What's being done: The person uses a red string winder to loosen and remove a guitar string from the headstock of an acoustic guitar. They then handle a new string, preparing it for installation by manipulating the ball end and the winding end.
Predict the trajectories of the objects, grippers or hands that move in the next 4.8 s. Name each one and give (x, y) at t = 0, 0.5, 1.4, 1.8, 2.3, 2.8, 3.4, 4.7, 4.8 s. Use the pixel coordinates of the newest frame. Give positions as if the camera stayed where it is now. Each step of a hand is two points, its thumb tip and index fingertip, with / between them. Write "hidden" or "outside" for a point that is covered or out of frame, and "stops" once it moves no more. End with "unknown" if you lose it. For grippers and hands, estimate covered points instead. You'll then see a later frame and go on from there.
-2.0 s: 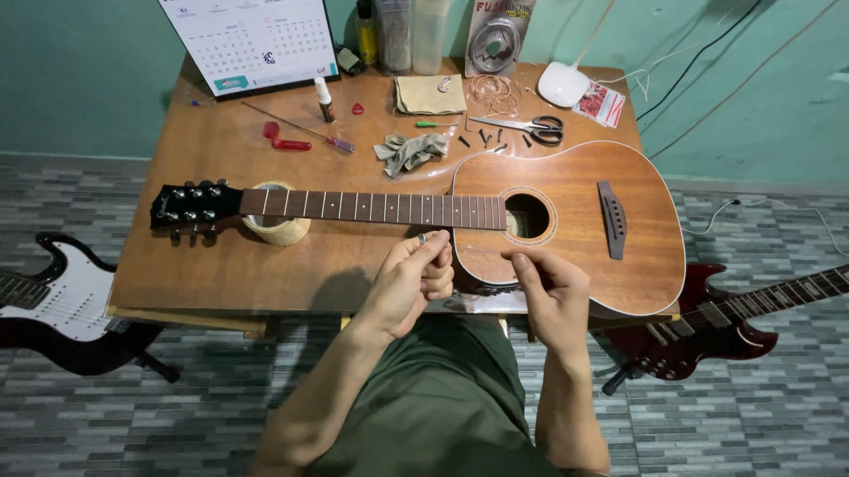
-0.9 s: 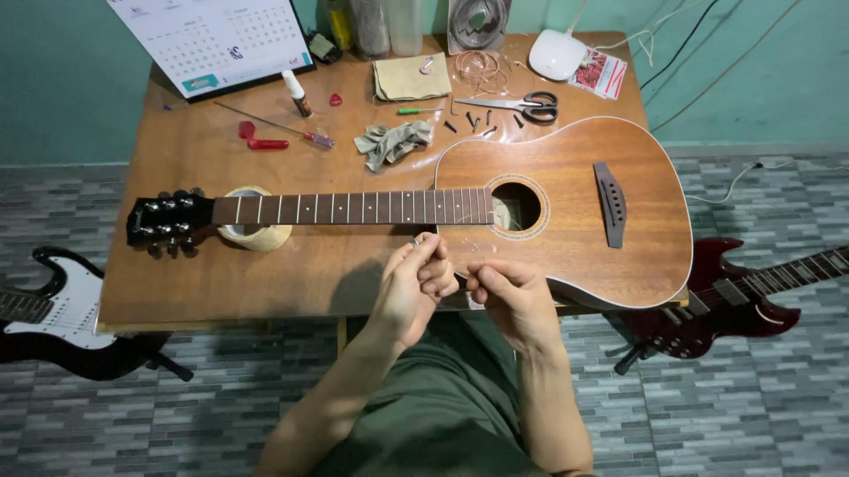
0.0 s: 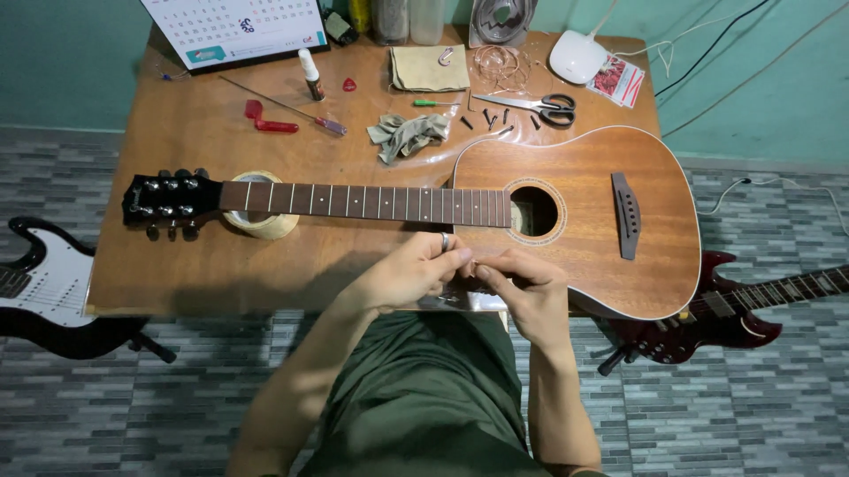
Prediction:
thin coiled guitar string: (471, 265) (471, 261) (485, 245) (485, 243) (478, 246) (478, 247) (473, 256) (460, 249) (461, 249)
left hand: (470, 251)/(470, 270) (461, 239)/(462, 261) (469, 240)/(466, 259) (472, 240)/(470, 259) (472, 241)/(472, 259) (466, 232)/(466, 252) (460, 229)/(470, 256) (450, 221)/(451, 241) (448, 221)/(450, 240)
right hand: (472, 267)/(473, 261) (492, 265)/(484, 264) (505, 205)/(496, 219) (515, 195)/(506, 207) (479, 218)/(473, 221) (488, 227)/(498, 196) (487, 256)/(483, 256) (470, 270)/(467, 244) (470, 262)/(472, 243)

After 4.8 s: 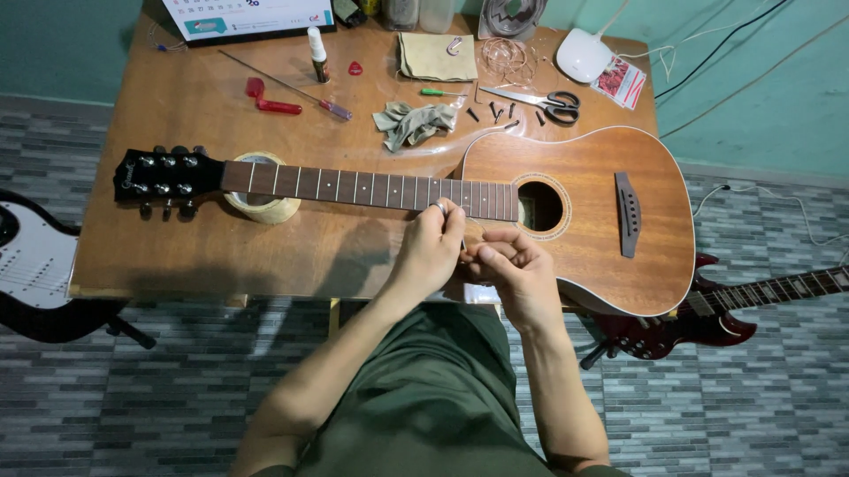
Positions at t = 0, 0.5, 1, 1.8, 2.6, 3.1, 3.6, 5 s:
left hand: (460, 213)/(460, 232) (461, 218)/(461, 235) (460, 216)/(462, 232) (464, 225)/(466, 239) (462, 233)/(463, 248) (472, 246)/(475, 248) (466, 230)/(466, 242) (437, 225)/(448, 223)
right hand: (480, 254)/(481, 236) (477, 236)/(477, 224) (470, 254)/(470, 237) (482, 269)/(479, 246) (469, 233)/(470, 214) (478, 253)/(473, 226) (467, 257)/(471, 247) (477, 243)/(473, 236)

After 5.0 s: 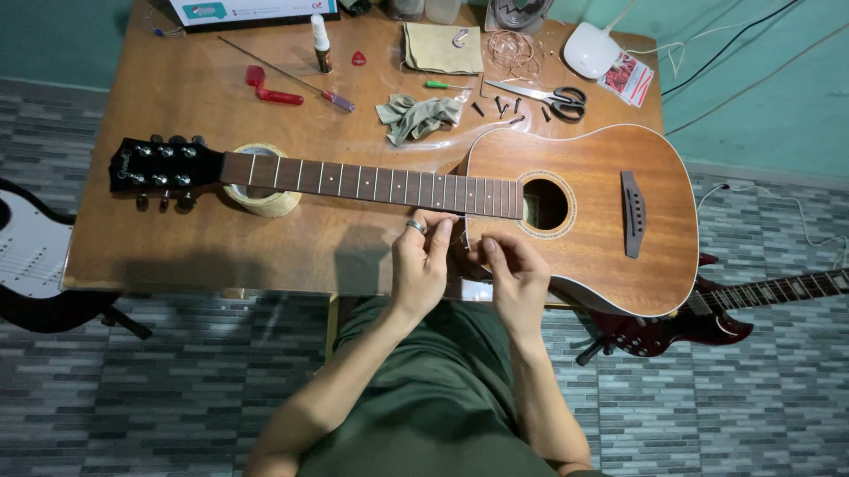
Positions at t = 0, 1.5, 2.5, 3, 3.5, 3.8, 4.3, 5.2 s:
left hand: (443, 222)/(454, 220) (434, 226)/(445, 221) (454, 214)/(461, 206) (471, 228)/(476, 213) (473, 238)/(481, 233) (472, 231)/(468, 237) (470, 205)/(471, 222) (457, 208)/(454, 213)
right hand: (483, 241)/(479, 234) (532, 230)/(525, 228) (492, 236)/(486, 250) (497, 234)/(492, 249) (482, 238)/(479, 261) (483, 234)/(483, 259) (493, 218)/(488, 208) (502, 258)/(488, 255)

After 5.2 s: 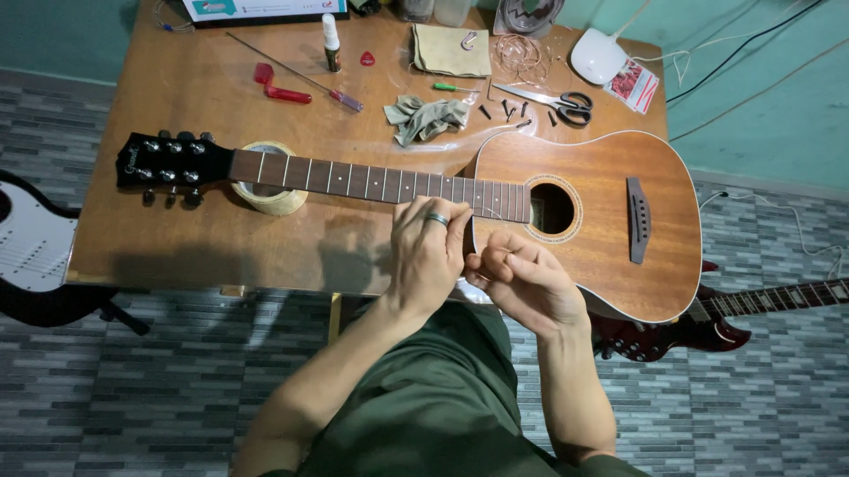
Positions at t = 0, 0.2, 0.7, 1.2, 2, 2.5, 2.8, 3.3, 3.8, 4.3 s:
left hand: (468, 211)/(465, 215) (463, 210)/(459, 215) (468, 218)/(468, 227) (471, 219)/(470, 220) (458, 209)/(456, 212) (451, 212)/(455, 210) (447, 221)/(453, 217) (470, 239)/(471, 236) (440, 215)/(445, 214) (444, 217)/(453, 222)
right hand: (512, 262)/(498, 258) (509, 251)/(487, 229) (490, 243)/(484, 229) (492, 268)/(518, 277) (493, 265)/(490, 241) (491, 244)/(503, 225) (487, 242)/(516, 230) (484, 227)/(495, 220) (484, 267)/(475, 259) (501, 257)/(499, 256)

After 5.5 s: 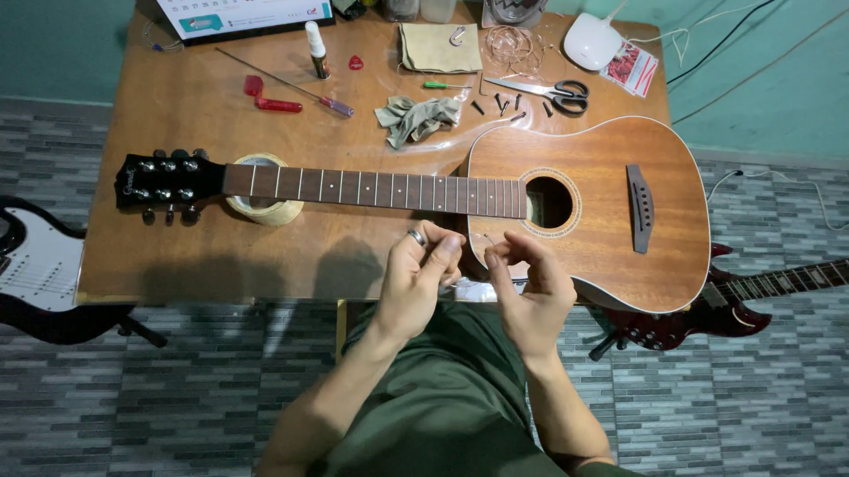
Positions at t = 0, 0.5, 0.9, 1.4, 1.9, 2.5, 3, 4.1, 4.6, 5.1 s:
thin coiled guitar string: (478, 249) (481, 263) (481, 264) (480, 261) (478, 266) (476, 266) (480, 259) (597, 78) (555, 56) (552, 43)
left hand: (456, 236)/(465, 242) (458, 254)/(472, 256) (456, 253)/(465, 255) (458, 251)/(468, 255) (454, 252)/(464, 256) (456, 251)/(466, 255) (449, 245)/(459, 249) unknown
right hand: (488, 252)/(506, 229) (493, 275)/(501, 258) (503, 272)/(507, 258) (501, 267)/(492, 250) (489, 279)/(487, 275) (499, 270)/(487, 281) (509, 267)/(508, 246) (602, 85)/(601, 93) (566, 50)/(581, 55) (630, 138)/(626, 151)

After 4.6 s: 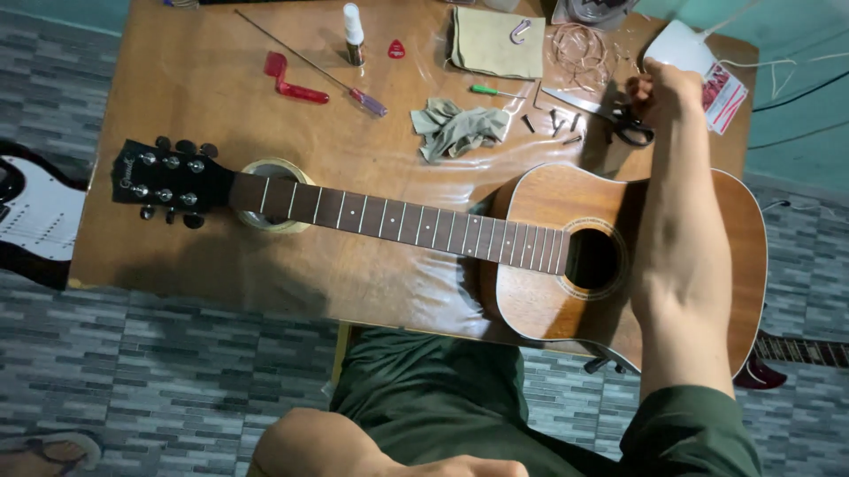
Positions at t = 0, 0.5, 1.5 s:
crumpled grey rag: (459, 130) (459, 130) (442, 121)
right hand: (634, 59)/(651, 69) (691, 197)/(683, 209) (472, 116)/(463, 88)

